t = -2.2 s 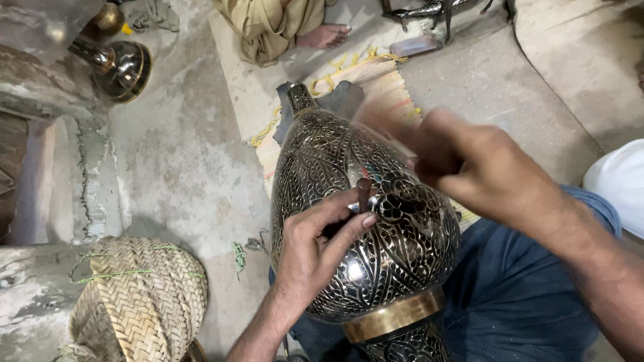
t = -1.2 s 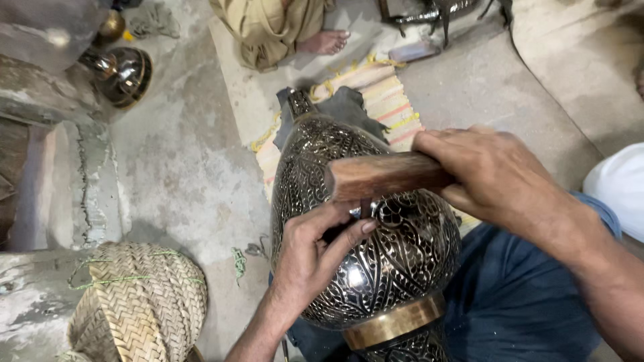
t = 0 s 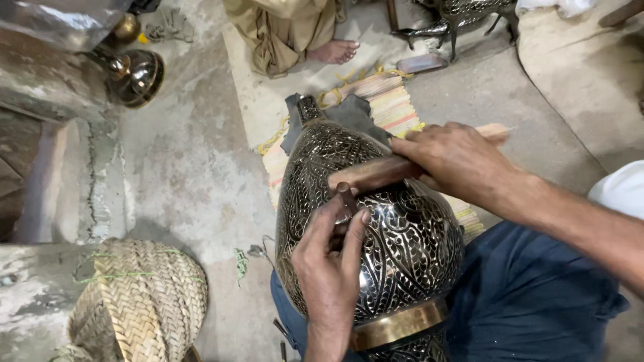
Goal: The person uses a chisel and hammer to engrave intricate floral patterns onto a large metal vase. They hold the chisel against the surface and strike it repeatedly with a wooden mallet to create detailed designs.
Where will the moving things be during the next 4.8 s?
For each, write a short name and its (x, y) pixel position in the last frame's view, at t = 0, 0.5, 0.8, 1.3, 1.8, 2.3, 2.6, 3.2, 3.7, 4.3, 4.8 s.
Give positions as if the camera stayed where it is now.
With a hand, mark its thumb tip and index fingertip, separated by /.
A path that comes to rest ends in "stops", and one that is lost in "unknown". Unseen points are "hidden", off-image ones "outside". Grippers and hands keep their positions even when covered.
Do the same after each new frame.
wooden mallet stick: (402, 165) (371, 123) (372, 131) (396, 144) (375, 124) (392, 151) (379, 126) (382, 126) (385, 157) (412, 161) (438, 145)
small metal chisel: (347, 199) (344, 200) (341, 200) (343, 198) (340, 195) (345, 201) (347, 199) (350, 198) (357, 201) (355, 194) (375, 193)
left hand: (363, 216)/(349, 195) (359, 216)/(342, 198) (355, 215)/(337, 195) (356, 211)/(341, 195) (356, 213)/(339, 194) (357, 215)/(341, 192) (358, 216)/(341, 191) (361, 217)/(346, 194) (368, 216)/(352, 194) (363, 206)/(357, 185) (378, 209)/(378, 185)
right hand: (416, 172)/(399, 149) (397, 134)/(386, 101) (394, 159)/(392, 129) (415, 148)/(400, 124) (398, 154)/(391, 129) (399, 158)/(383, 120) (393, 155)/(392, 124) (395, 154)/(397, 134) (399, 164)/(397, 144) (432, 174)/(437, 158) (459, 157)/(462, 142)

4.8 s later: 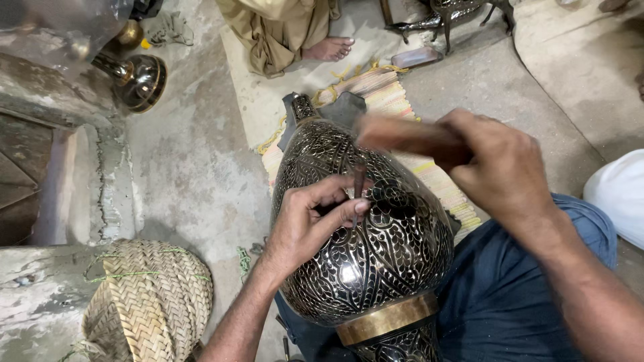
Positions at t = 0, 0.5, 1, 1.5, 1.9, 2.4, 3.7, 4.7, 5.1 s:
wooden mallet stick: (423, 139) (416, 158) (451, 142) (414, 161) (413, 161) (422, 156) (367, 158) (336, 186) (325, 172)
small metal chisel: (359, 187) (362, 188) (364, 187) (364, 189) (365, 190) (369, 187) (311, 241) (316, 253) (313, 242)
left hand: (362, 203)/(363, 180) (366, 204)/(367, 182) (365, 207)/(368, 181) (366, 206)/(369, 181) (368, 207)/(370, 184) (368, 208)/(369, 179) (328, 251)/(305, 234) (332, 251)/(310, 238) (330, 252)/(314, 238)
right hand: (443, 150)/(445, 134) (440, 173)/(430, 139) (437, 164)/(435, 147) (443, 180)/(434, 142) (438, 179)/(439, 159) (450, 174)/(443, 152) (378, 157)/(356, 140) (360, 165)/(327, 154) (358, 177)/(338, 149)

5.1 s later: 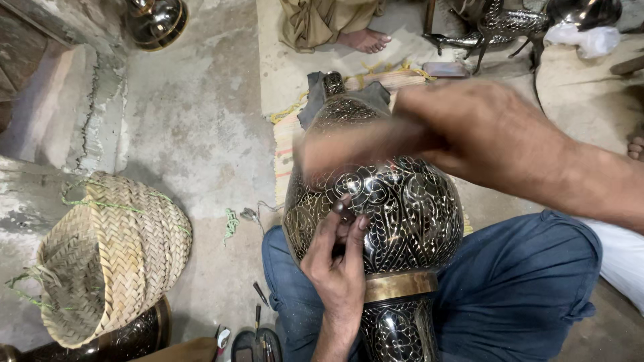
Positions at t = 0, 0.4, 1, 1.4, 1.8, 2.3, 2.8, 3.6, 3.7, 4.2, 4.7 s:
wooden mallet stick: (387, 141) (416, 157) (424, 166) (417, 163) (407, 149) (413, 167) (385, 196) (417, 183) (432, 177) (411, 191) (427, 180)
small metal chisel: (344, 210) (346, 218) (348, 231) (348, 241) (347, 240) hidden hidden hidden hidden hidden (366, 237)
left hand: (359, 223)/(346, 207) (362, 223)/(354, 211) (366, 226)/(359, 214) (360, 236)/(349, 225) (363, 239)/(349, 228) (362, 240)/(353, 238) (352, 246)/(324, 245) (367, 241)/(342, 238) (365, 244)/(348, 235) (365, 248)/(343, 241) (379, 238)/(372, 228)
right hand: (417, 154)/(410, 121) (425, 156)/(409, 122) (446, 157)/(426, 131) (427, 168)/(409, 139) (425, 149)/(390, 134) (427, 161)/(397, 139) (416, 184)/(391, 144) (433, 181)/(412, 148) (444, 171)/(408, 144) (437, 193)/(418, 151) (445, 184)/(435, 146)

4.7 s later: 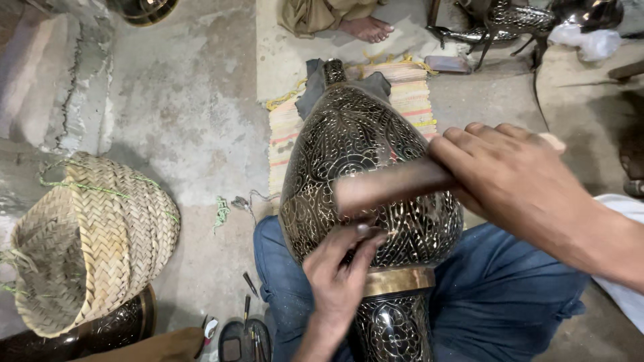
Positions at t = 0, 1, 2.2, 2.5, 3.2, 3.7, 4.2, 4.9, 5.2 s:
wooden mallet stick: (428, 176) (474, 182) (434, 120) (429, 120) (516, 121) (458, 156) (451, 200) (451, 224) (469, 237)
small metal chisel: (363, 232) (382, 225) (354, 189) (386, 185) (397, 183) (392, 183) (352, 223) hidden hidden
left hand: (376, 234)/(370, 223) (375, 242)/(378, 216) (369, 204)/(357, 187) (383, 207)/(380, 189) (388, 210)/(392, 181) (386, 210)/(390, 181) (368, 232)/(364, 214) (373, 256)/(368, 239) (361, 253)/(363, 243)
right hand: (446, 181)/(439, 141) (470, 208)/(479, 161) (444, 122)/(441, 98) (441, 130)/(444, 92) (473, 168)/(478, 167) (474, 178)/(479, 158) (466, 219)/(464, 183) (473, 233)/(465, 196) (477, 229)/(478, 207)

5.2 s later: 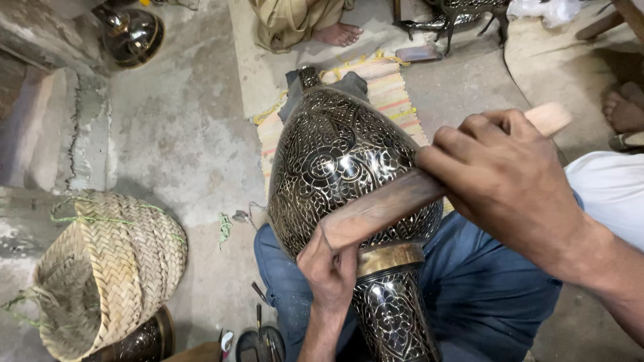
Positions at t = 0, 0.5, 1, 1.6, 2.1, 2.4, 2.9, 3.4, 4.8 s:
wooden mallet stick: (428, 183) (437, 175) (502, 161) (444, 183) (447, 184) (456, 163) (446, 167) (450, 171) (451, 145)
small metal chisel: hidden hidden (382, 198) (382, 200) (379, 195) (377, 193) (374, 188) hidden (378, 175)
left hand: (348, 226)/(348, 217) (374, 218)/(379, 202) (376, 216)/(380, 190) (376, 217)/(379, 191) (378, 213)/(379, 197) (374, 211)/(374, 187) (376, 209)/(380, 181) (378, 206)/(375, 184) (376, 198)/(375, 169)
right hand: (436, 177)/(428, 153) (447, 177)/(445, 150) (465, 164)/(485, 150) (463, 196)/(462, 170) (465, 188)/(467, 164) (477, 173)/(472, 142) (460, 181)/(464, 161) (460, 173)/(467, 153) (459, 149)/(470, 131)

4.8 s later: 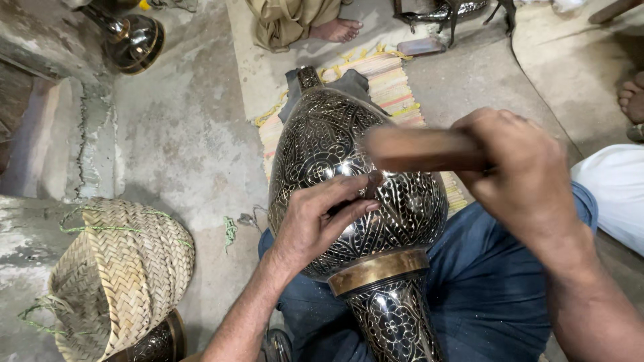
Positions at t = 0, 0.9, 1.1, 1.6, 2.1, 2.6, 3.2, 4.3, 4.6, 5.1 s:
wooden mallet stick: (448, 150) (430, 158) (477, 116) (415, 142) (488, 108) (464, 116) (428, 148) (466, 101) (473, 72) (448, 101)
small metal chisel: (372, 186) (370, 186) (374, 182) (353, 171) (364, 176) (363, 176) (365, 178) (359, 167) stops
left hand: (371, 210)/(369, 180) (371, 209)/(373, 176) (370, 209)/(370, 177) (357, 195)/(355, 173) (365, 199)/(365, 173) (362, 202)/(361, 176) (367, 201)/(367, 169) (362, 192)/(364, 165) (361, 191)/(358, 164) (361, 187)/(359, 161)
right hand: (457, 153)/(467, 135) (445, 170)/(445, 144) (440, 160)/(450, 158) (438, 166)/(445, 144) (434, 145)/(445, 157) (435, 154)/(445, 147) (440, 151)/(448, 132) (429, 141)/(437, 145) (436, 125)/(445, 118) (427, 142)/(432, 118)

